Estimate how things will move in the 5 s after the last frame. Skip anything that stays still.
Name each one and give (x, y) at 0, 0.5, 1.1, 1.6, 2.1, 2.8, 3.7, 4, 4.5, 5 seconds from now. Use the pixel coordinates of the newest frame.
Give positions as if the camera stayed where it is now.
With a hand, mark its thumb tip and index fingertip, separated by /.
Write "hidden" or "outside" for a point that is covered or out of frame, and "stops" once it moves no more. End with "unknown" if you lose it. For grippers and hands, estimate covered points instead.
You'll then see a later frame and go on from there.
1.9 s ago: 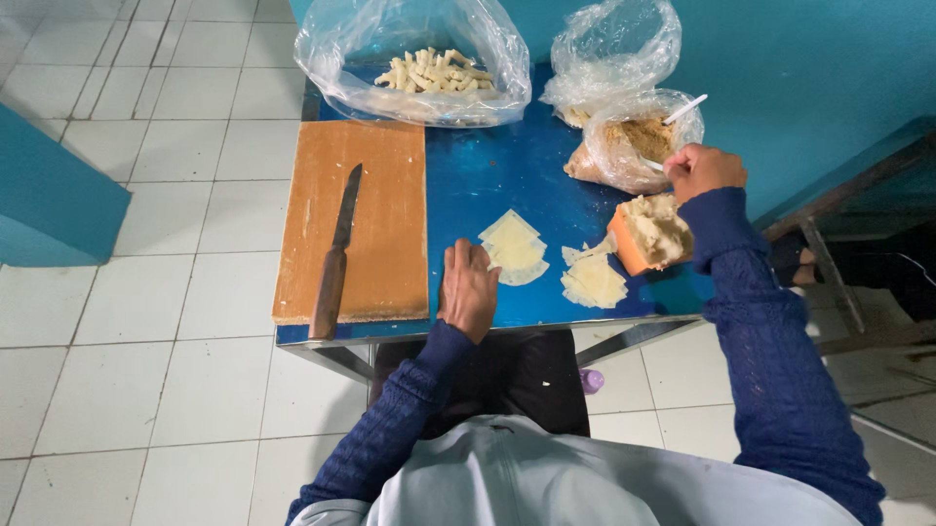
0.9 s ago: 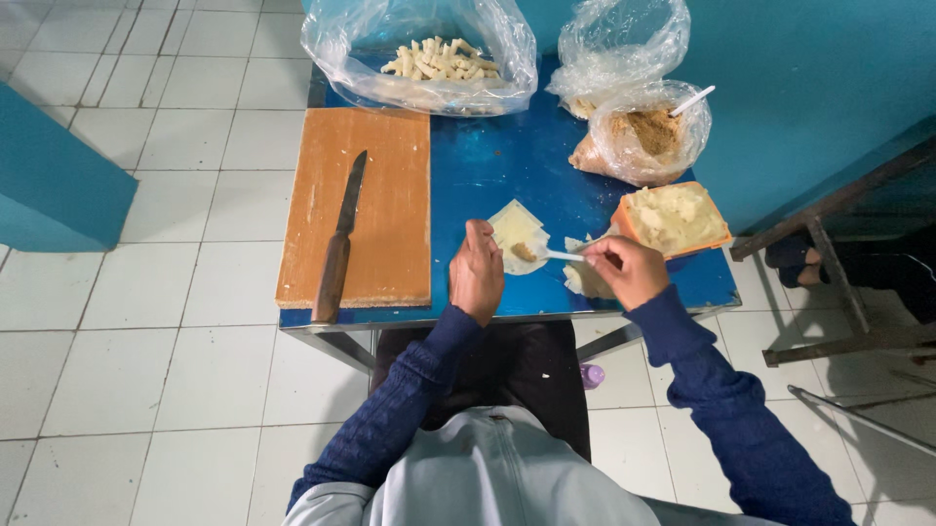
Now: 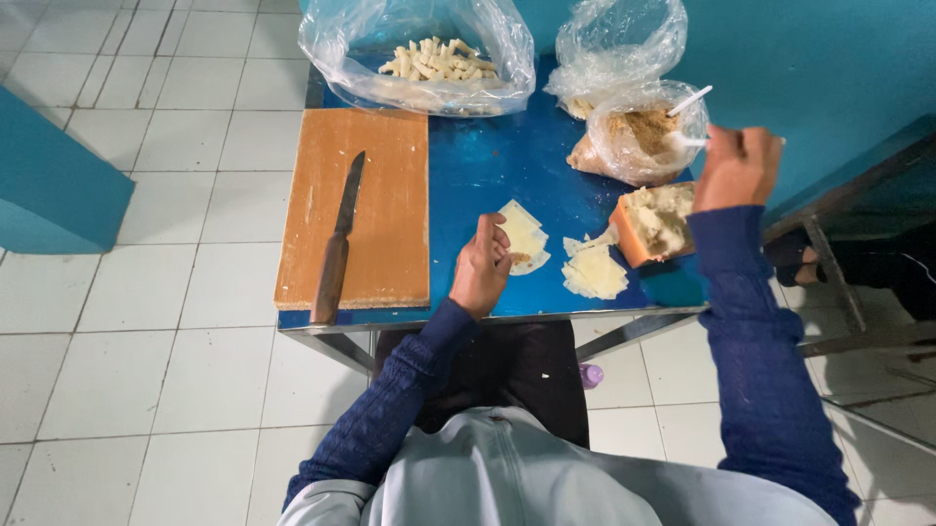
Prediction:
white plastic spoon: (690, 142) (666, 155) (666, 155) (666, 155) (666, 155) (666, 155) (666, 155) (666, 155) (659, 153) (679, 160)
pale yellow pastry wrapper: (524, 244) (523, 246) (520, 254) (521, 248) (520, 249) (507, 227) (488, 22) hidden hidden hidden
left hand: (510, 256)/(503, 221) (522, 278)/(513, 240) (524, 279)/(519, 250) (511, 244)/(513, 242) (514, 255)/(512, 249) (497, 247)/(496, 230) (500, 250)/(498, 230) (499, 247)/(491, 231) stops
right hand: (714, 129)/(719, 134) (554, 255)/(557, 250) (536, 263)/(538, 256) (529, 249)/(529, 243) (527, 258)/(529, 247) (525, 230)/(508, 204) (576, 82)/(554, 74) (565, 206)/(554, 208) (679, 154)/(680, 157) (705, 159)/(700, 155)

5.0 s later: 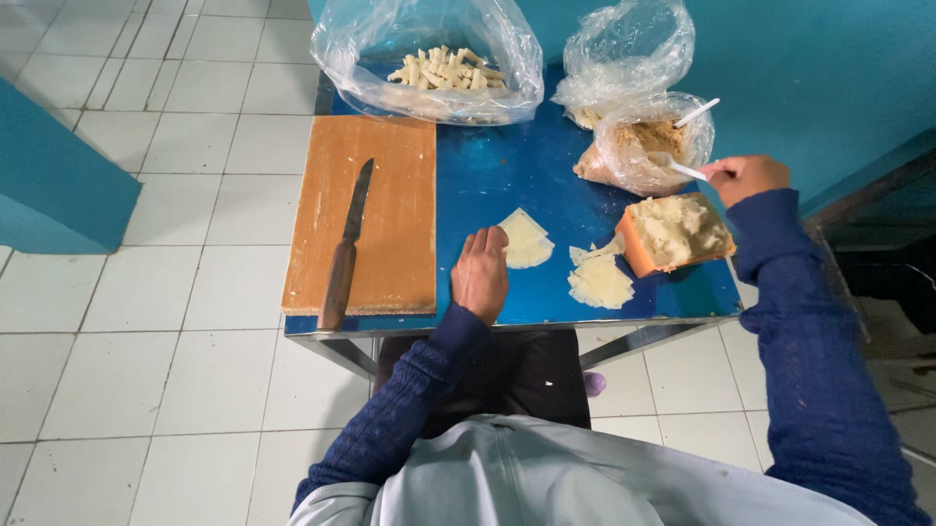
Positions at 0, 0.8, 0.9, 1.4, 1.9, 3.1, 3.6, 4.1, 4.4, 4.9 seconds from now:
white plastic spoon: (684, 169) (552, 246) (552, 243) (550, 248) (670, 166) stops
left hand: (499, 253)/(502, 243) (499, 250)/(492, 223) (501, 249)/(493, 223) (500, 253)/(494, 221) (516, 252)/(513, 224) (521, 269)/(516, 255) (512, 245)/(514, 243) (507, 239)/(508, 240) (502, 239)/(504, 234) (509, 271)/(514, 252)
right hand: (711, 169)/(705, 165) (584, 245)/(576, 242) (585, 245)/(577, 240) (596, 253)/(583, 243) (602, 221)/(589, 211) (535, 243)/(538, 242) (526, 255)/(529, 249) (526, 250)/(528, 245) (539, 255)/(524, 231) (520, 226)/(509, 186)

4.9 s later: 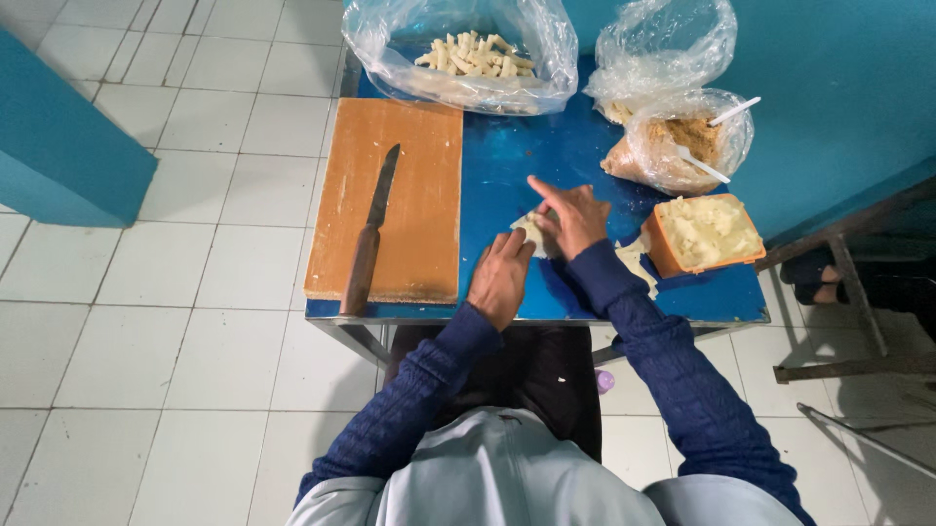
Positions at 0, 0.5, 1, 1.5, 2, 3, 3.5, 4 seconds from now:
white plastic spoon: (702, 165) (702, 165) (702, 165) (702, 165) (702, 165) (704, 162) (708, 163) (719, 155)
left hand: (526, 265)/(532, 246) (525, 264)/(534, 245) (522, 265)/(532, 246) (523, 267)/(530, 246) (519, 262)/(528, 245) (520, 246)/(514, 234) (518, 244)/(519, 222) (518, 246)/(516, 213)
right hand: (539, 220)/(531, 179) (588, 77)/(570, 63) (594, 196)/(581, 194) (557, 279)/(539, 262) (573, 264)/(573, 253) (726, 165)/(721, 161) (733, 165)/(727, 158) (750, 168)/(746, 161)

